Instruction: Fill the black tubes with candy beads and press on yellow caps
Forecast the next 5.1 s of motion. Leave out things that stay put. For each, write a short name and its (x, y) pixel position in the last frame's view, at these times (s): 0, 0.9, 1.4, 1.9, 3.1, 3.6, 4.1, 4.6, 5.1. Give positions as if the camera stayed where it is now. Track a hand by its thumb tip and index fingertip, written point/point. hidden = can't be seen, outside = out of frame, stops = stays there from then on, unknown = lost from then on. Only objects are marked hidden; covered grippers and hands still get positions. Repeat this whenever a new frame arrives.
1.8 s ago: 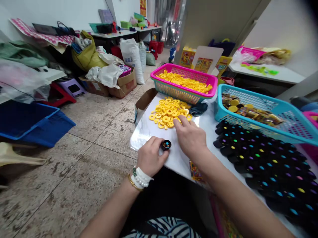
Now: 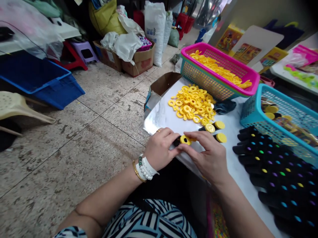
black tube: (177, 141) hidden hidden (177, 140) (197, 130) (203, 128) (202, 129) (203, 136) (203, 136)
yellow flip cap: (185, 140) (185, 140) (182, 144) (182, 139) (201, 127) (205, 126) (206, 125) (210, 136) (210, 137)
left hand: (185, 146)/(181, 137) (187, 137)/(181, 142) (187, 134)/(181, 141) (186, 146)/(185, 135) (203, 136)/(203, 126) (209, 134)/(210, 127) (208, 135)/(212, 125) (207, 144)/(212, 137) (209, 143)/(213, 142)
right hand: (183, 144)/(186, 135) (180, 144)/(181, 138) (186, 138)/(187, 142) (187, 139)/(186, 137) (218, 137)/(229, 116) (223, 129)/(223, 120) (220, 133)/(220, 120) (228, 135)/(222, 131) (212, 136)/(215, 140)

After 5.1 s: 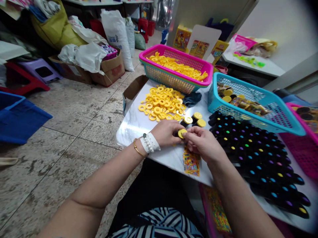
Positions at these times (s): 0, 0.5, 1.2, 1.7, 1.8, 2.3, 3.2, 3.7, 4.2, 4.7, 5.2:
black tube: hidden hidden hidden hidden hidden (269, 203) (154, 151) (158, 151) stops
yellow flip cap: hidden hidden (173, 144) (174, 140) (175, 140) (175, 143) (166, 143) (161, 149) (162, 147) stops
left hand: (183, 140)/(186, 137) (182, 140)/(184, 136) (174, 145)/(175, 141) (175, 143)/(178, 136) (176, 144)/(180, 136) (213, 193)/(223, 189) (160, 154)/(157, 146) (164, 154)/(159, 146) (161, 154)/(159, 146) (161, 155)/(159, 147) (161, 145)/(158, 152)
right hand: (181, 133)/(187, 135) (183, 130)/(189, 134) (205, 184)/(202, 178) (267, 192)/(277, 192) (266, 191)/(280, 191) (262, 193)/(273, 194) (169, 147)/(163, 139) (160, 155)/(156, 146) (160, 155)/(158, 144) stops

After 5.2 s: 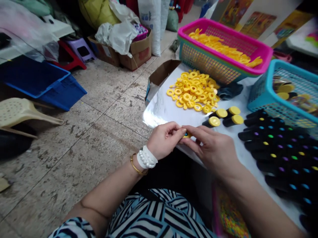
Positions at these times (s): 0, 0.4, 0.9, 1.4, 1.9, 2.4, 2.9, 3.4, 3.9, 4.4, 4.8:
black tube: (207, 123) (207, 123) (207, 123) (207, 123) (207, 123) (207, 123) (218, 119) (221, 118) stops
yellow flip cap: (214, 121) (214, 121) (214, 121) (214, 121) (214, 121) (214, 121) (223, 114) (227, 113) stops
black tube: (180, 138) (181, 139) (182, 141) (182, 145) (181, 141) (223, 140) (226, 126) stops
yellow flip cap: (187, 134) (186, 134) (188, 139) (187, 140) (186, 138) (235, 137) (232, 123) (236, 122) stops
yellow flip cap: hidden hidden hidden hidden hidden hidden hidden hidden hidden (215, 122) (266, 206)
left hand: (187, 131)/(182, 138) (185, 132)/(189, 129) (192, 149)/(191, 131) (187, 145)/(194, 134) (186, 146)/(191, 139) (198, 140)/(198, 123) (218, 123)/(216, 115) (203, 117)/(199, 115) (200, 118)/(196, 112) (212, 124)/(209, 122) (283, 197)/(288, 195)
right hand: (182, 140)/(183, 130) (202, 136)/(198, 131) (203, 147)/(197, 141) (200, 148)/(197, 137) (185, 136)/(191, 138) (223, 136)/(228, 137) (230, 131)/(238, 132) (232, 175)/(230, 176) (241, 198)/(238, 198) (255, 197)/(260, 194) (268, 211)/(262, 204)

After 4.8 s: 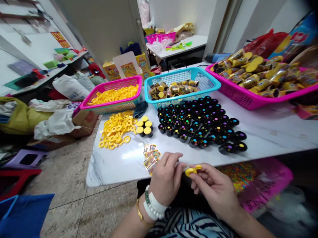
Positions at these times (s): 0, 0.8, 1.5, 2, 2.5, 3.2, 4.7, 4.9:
black tube: hidden (175, 156) (175, 163) hidden hidden (177, 163) (131, 137) (131, 137)
yellow flip cap: (191, 172) (190, 167) (177, 160) (178, 161) (176, 162) (177, 160) (128, 133) (128, 133)
left hand: (182, 163)/(185, 157) (174, 163)/(176, 158) (179, 167)/(181, 161) (178, 160)/(179, 158) (182, 165)/(180, 159) (182, 165)/(180, 161) (131, 146)/(130, 144) (129, 144)/(128, 143)
right hand: (192, 175)/(190, 172) (192, 166)/(193, 164) (178, 155)/(184, 157) (177, 155)/(184, 155) (175, 157)/(181, 158) (174, 164)/(182, 160) (176, 169)/(179, 168) (175, 170)/(178, 170)

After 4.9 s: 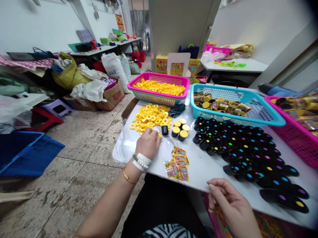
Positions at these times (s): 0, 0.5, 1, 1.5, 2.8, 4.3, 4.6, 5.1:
black tube: (165, 131) (162, 135) (169, 132) stops
yellow flip cap: (164, 126) (165, 130) (172, 129) stops
yellow flip cap: hidden hidden hidden (161, 140) (218, 175) (215, 175) (214, 173) (218, 175)
left hand: (160, 136)/(158, 135) (166, 135)/(164, 131) (172, 138)/(169, 131) (160, 142)/(161, 144) (210, 178)/(213, 168) (216, 173)/(213, 173) (215, 180)/(215, 173) (217, 177)/(220, 170)
right hand: (209, 185)/(207, 186) (209, 186)/(207, 186) (208, 187)/(207, 187) (208, 189)/(208, 189) (219, 176)/(220, 177) (216, 169)/(221, 177) (218, 173)/(219, 176) (217, 169)/(221, 177)

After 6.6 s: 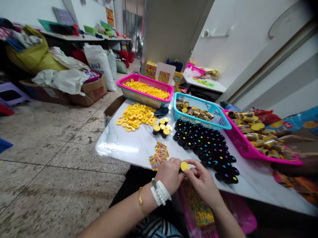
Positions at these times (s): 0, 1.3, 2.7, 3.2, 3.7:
black tube: (181, 169) (151, 140) stops
yellow flip cap: (185, 167) (152, 136) stops
black tube: hidden (147, 151) (143, 151) (145, 156) (142, 155)
yellow flip cap: hidden hidden (141, 123) (147, 153) (145, 152)
left hand: (182, 169)/(180, 166) (147, 155)/(147, 148) (145, 156)/(144, 149) (147, 158)/(147, 155) (147, 155)/(148, 154)
right hand: (186, 166)/(186, 162) (156, 155)/(155, 156) (142, 125)/(144, 125) (145, 153)/(148, 151) (144, 150)/(150, 151)

